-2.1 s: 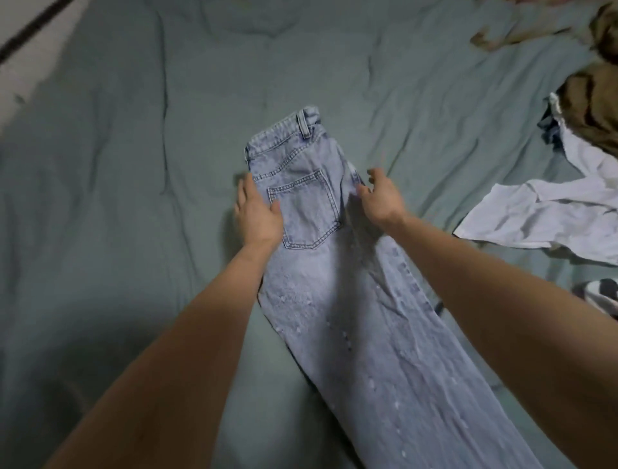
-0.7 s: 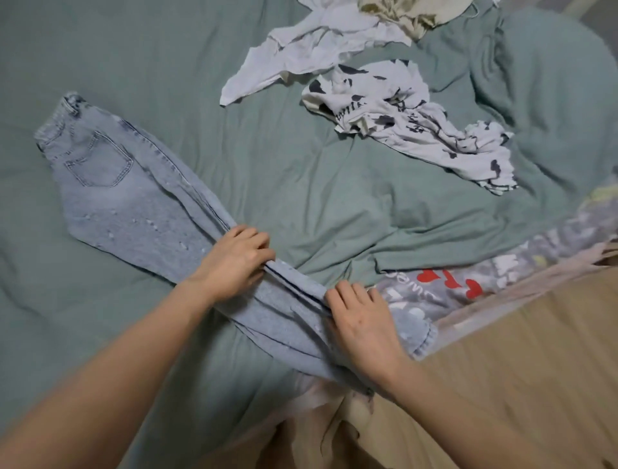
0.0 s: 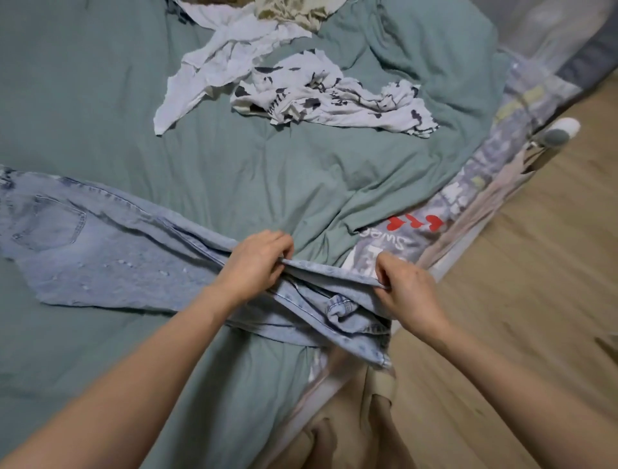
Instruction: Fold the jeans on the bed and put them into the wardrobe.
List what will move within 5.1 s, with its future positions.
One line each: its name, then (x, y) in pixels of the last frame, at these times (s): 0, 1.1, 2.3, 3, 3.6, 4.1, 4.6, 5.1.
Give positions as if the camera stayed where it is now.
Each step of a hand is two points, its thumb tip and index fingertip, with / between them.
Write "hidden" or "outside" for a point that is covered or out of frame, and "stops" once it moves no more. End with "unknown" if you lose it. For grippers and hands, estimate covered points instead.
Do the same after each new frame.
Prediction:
light blue jeans: (164, 263) (192, 250) (196, 256) (196, 262) (205, 243) (232, 209) (240, 193) (216, 206)
left hand: (279, 267)/(286, 259) (360, 291)/(365, 252) (334, 317)/(329, 313) (362, 240)/(364, 224) (358, 215)/(351, 218) (374, 172)/(360, 183) (374, 185)/(374, 177) (324, 170)/(318, 173)
right hand: (379, 288)/(385, 280) (399, 266)/(401, 260) (377, 283)/(381, 284) (412, 263)/(415, 265) (389, 231)/(393, 234) (407, 181)/(406, 179) (398, 176)/(399, 182) (383, 176)/(383, 172)

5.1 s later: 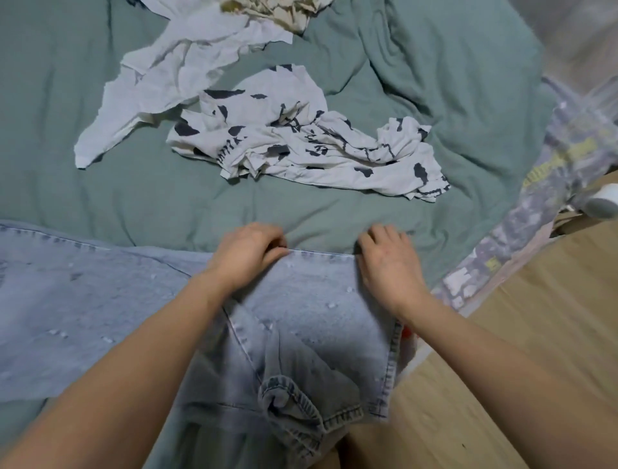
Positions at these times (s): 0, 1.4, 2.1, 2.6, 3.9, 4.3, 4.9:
light blue jeans: (121, 314) (148, 317) (134, 299) (131, 310) (79, 311) (101, 311) (104, 352)
left hand: (288, 247)/(281, 246) (121, 231)/(121, 235) (17, 212)/(19, 212) (86, 249)/(92, 234) (247, 300)/(233, 301) (260, 272)/(246, 274) (319, 338)/(327, 327)
right hand: (365, 259)/(367, 254) (206, 222)/(200, 220) (73, 213)/(85, 217) (122, 250)/(124, 245) (267, 320)/(269, 315) (357, 319)/(354, 311) (412, 365)/(410, 366)

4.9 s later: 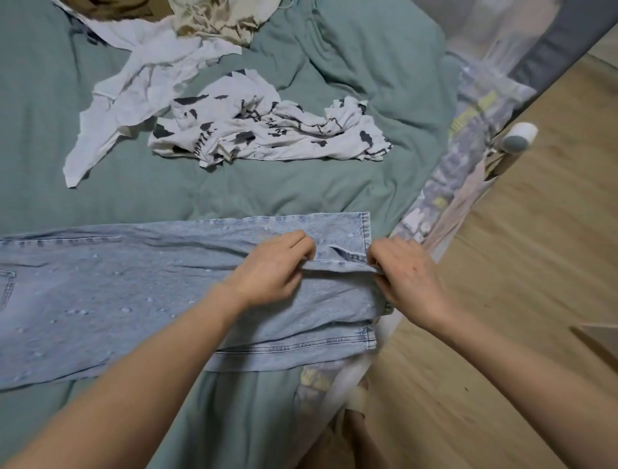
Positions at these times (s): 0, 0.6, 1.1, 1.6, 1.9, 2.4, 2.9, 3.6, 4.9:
light blue jeans: (130, 295) (141, 298) (142, 291) (131, 289) (115, 291) (83, 292) (83, 307) (67, 317) (145, 290)
left hand: (304, 267)/(309, 258) (346, 259)/(342, 257) (357, 239)/(361, 240) (274, 204)/(273, 205) (230, 185)/(232, 211) (208, 180)/(228, 191) (205, 185)/(217, 201) (301, 170)/(297, 195) (358, 248)/(359, 247)
right hand: (380, 269)/(377, 267) (394, 246)/(386, 254) (373, 239)/(363, 230) (315, 280)/(325, 284) (326, 273)/(316, 273) (303, 291)/(289, 297) (322, 245)/(311, 244) (378, 302)/(393, 320) (373, 248)/(381, 246)

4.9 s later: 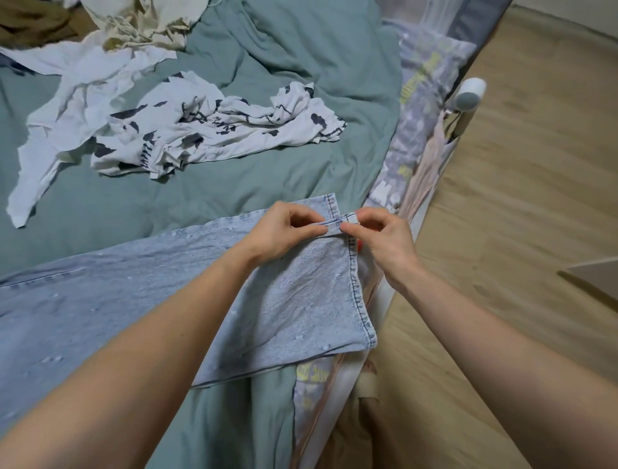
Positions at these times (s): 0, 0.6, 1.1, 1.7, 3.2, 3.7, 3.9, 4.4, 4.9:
light blue jeans: (101, 314) (104, 309) (108, 303) (112, 306) (103, 308) (90, 309) (76, 321) (139, 311) (152, 298)
left hand: (325, 229)/(327, 229) (321, 212)/(323, 217) (330, 220)/(326, 222) (283, 234)/(261, 238) (228, 217)/(215, 219) (200, 221)/(194, 218) (142, 238)/(126, 228) (46, 275)/(54, 266) (21, 271)/(24, 274)
right hand: (340, 226)/(348, 222) (335, 208)/(346, 217) (328, 236)/(331, 225) (327, 227)/(325, 229) (322, 195)/(321, 191) (314, 189)/(313, 179) (210, 202)/(212, 191) (81, 264)/(92, 254) (85, 244)/(82, 241)

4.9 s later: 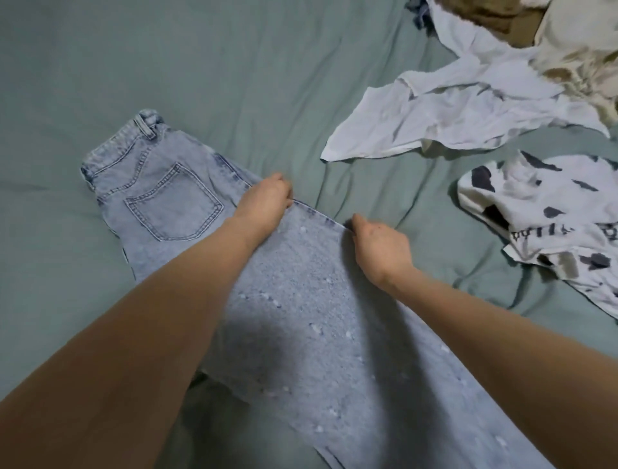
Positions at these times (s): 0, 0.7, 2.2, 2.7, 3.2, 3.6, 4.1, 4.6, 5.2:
light blue jeans: (362, 338) (286, 315) (259, 290) (254, 297) (251, 290) (270, 297) (297, 321) (305, 324) (304, 342)
left hand: (289, 198)/(285, 198) (128, 153)/(82, 164) outside (103, 162)/(97, 134) (98, 137)/(82, 105) (132, 195)/(117, 179) (144, 321)/(148, 310) (159, 308)/(152, 286) (121, 310)/(146, 304)
right hand: (362, 232)/(358, 224) (207, 152)/(227, 160) (137, 179)/(147, 175) (128, 137)/(133, 144) (139, 142)/(147, 122) (160, 183)/(170, 159) (211, 372)/(211, 342) (251, 306)/(248, 306) (216, 346)/(215, 338)

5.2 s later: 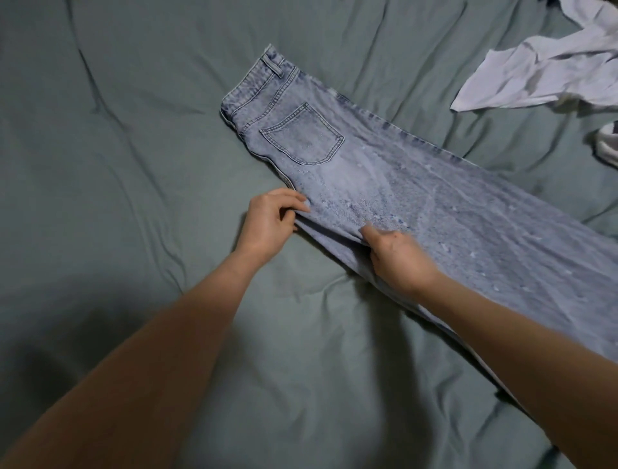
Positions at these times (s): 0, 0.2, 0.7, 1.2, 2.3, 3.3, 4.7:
light blue jeans: (464, 247) (466, 254) (472, 258) (482, 263) (518, 290) (580, 325) (530, 232)
left hand: (284, 213)/(306, 210) (280, 223)/(307, 223) (319, 246)/(345, 237) (345, 268)/(351, 273) outside outside outside
right hand: (368, 250)/(367, 244) (382, 277)/(361, 237) (404, 283)/(404, 287) (415, 309)/(403, 295) outside outside outside

